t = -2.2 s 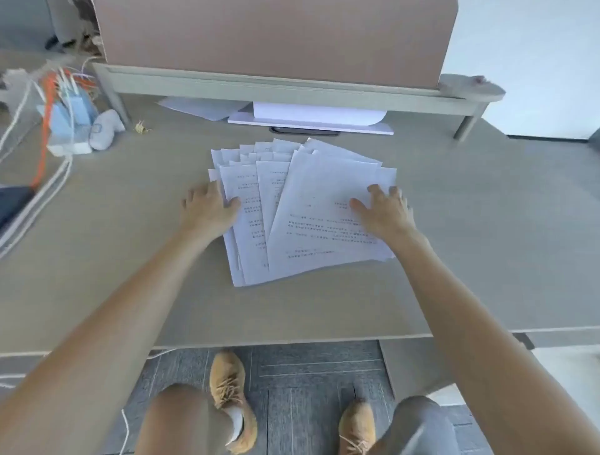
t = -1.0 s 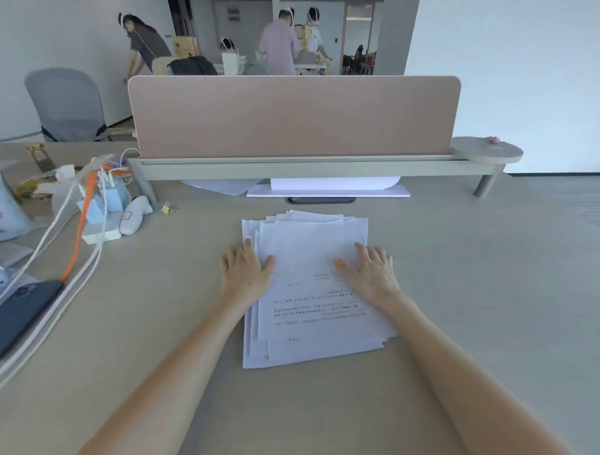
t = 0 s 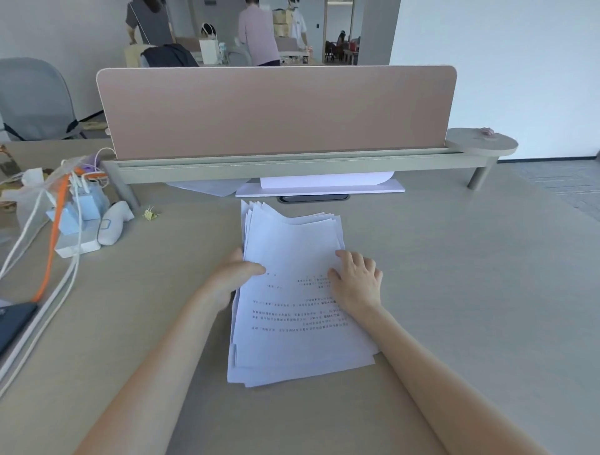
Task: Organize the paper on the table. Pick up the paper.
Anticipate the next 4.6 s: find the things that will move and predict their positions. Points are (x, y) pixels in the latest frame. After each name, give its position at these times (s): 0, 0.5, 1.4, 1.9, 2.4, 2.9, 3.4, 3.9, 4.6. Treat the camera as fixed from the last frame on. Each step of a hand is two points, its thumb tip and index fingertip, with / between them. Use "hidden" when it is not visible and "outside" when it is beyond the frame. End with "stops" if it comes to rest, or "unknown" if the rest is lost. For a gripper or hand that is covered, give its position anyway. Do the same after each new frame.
stack of printed white papers: (295, 293) (303, 231) (301, 203) (300, 195) (303, 199) (304, 201) (308, 199) (310, 200) (313, 207)
left hand: (265, 269)/(264, 254) (266, 220)/(262, 209) (274, 204)/(270, 192) (272, 185)/(270, 172) (282, 215)/(276, 211) (280, 219)/(275, 213) (281, 221)/(278, 216) (284, 222)/(279, 225) (291, 217)/(291, 223)
right hand: (336, 269)/(339, 251) (345, 217)/(343, 211) (352, 161)/(358, 148) (355, 131)/(360, 126) (337, 197)/(337, 184) (340, 198)/(344, 182) (349, 196)/(354, 177) (349, 212)/(351, 198) (351, 218)/(349, 220)

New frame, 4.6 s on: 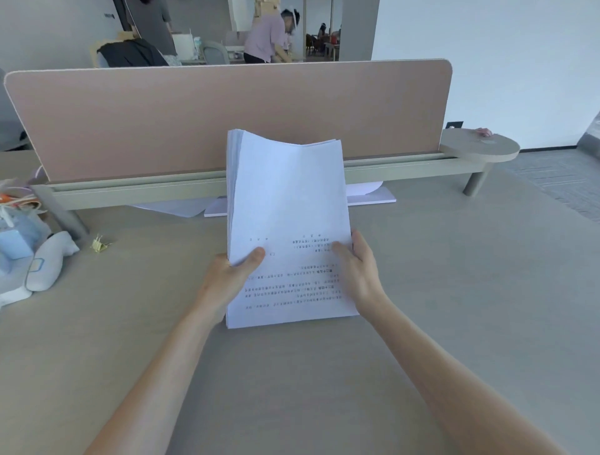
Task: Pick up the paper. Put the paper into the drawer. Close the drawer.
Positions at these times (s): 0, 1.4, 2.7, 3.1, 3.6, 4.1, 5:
stack of printed white papers: (291, 235) outside outside outside outside outside outside
left hand: (264, 249)/(265, 255) outside outside outside outside outside outside
right hand: (336, 247)/(334, 248) outside outside outside outside unknown

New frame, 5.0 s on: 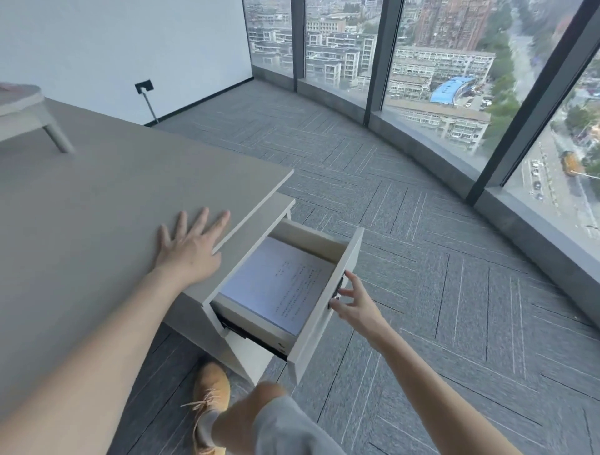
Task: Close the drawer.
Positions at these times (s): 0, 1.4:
light grey cabinet drawer: (291, 293) (260, 268)
right hand: (327, 301)/(342, 270) (246, 267)/(268, 241)

